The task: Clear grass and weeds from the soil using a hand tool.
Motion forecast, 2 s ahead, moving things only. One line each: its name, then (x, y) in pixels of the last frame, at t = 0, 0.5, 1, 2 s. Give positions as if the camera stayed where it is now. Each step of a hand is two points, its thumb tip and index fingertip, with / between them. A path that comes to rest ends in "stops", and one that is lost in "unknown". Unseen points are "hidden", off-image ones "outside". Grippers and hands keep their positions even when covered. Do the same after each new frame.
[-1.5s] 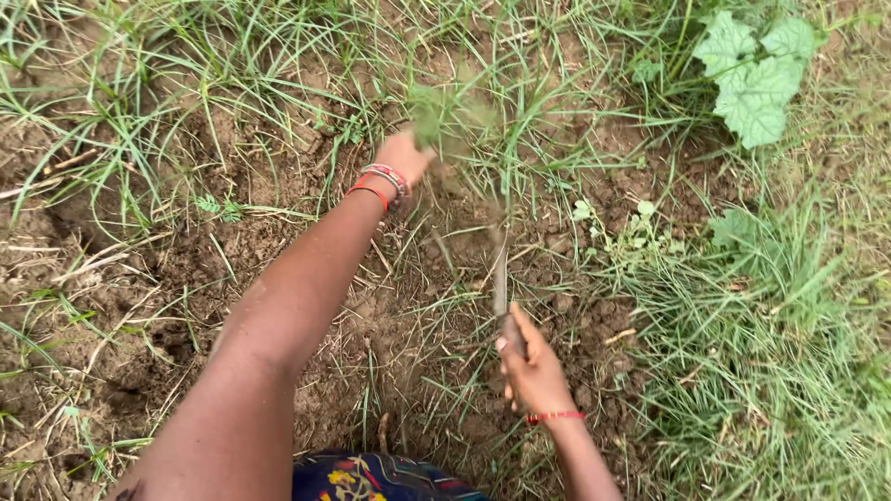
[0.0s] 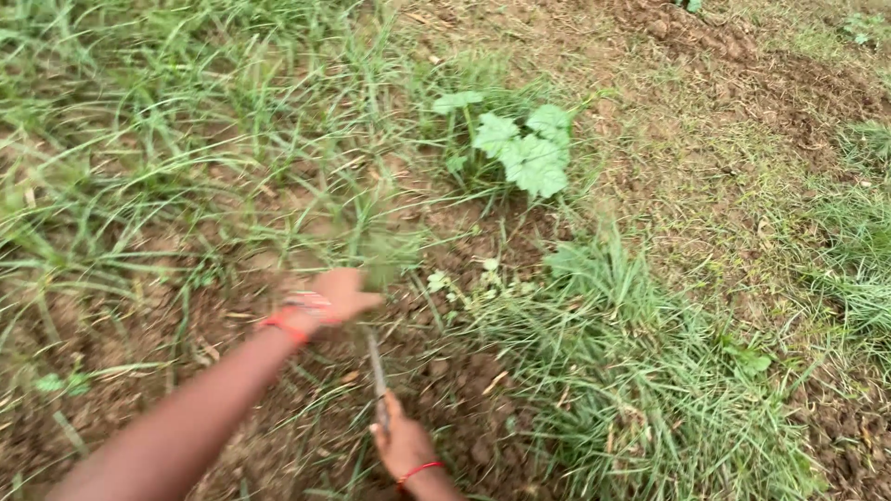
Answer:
small sickle with wooden handle: (377, 376) hidden hidden (400, 352)
handful of grass: (365, 259) (554, 267) hidden hidden
left hand: (381, 304)/(361, 291) (539, 318)/(540, 296) (418, 350)/(416, 332) (383, 322)/(365, 314)

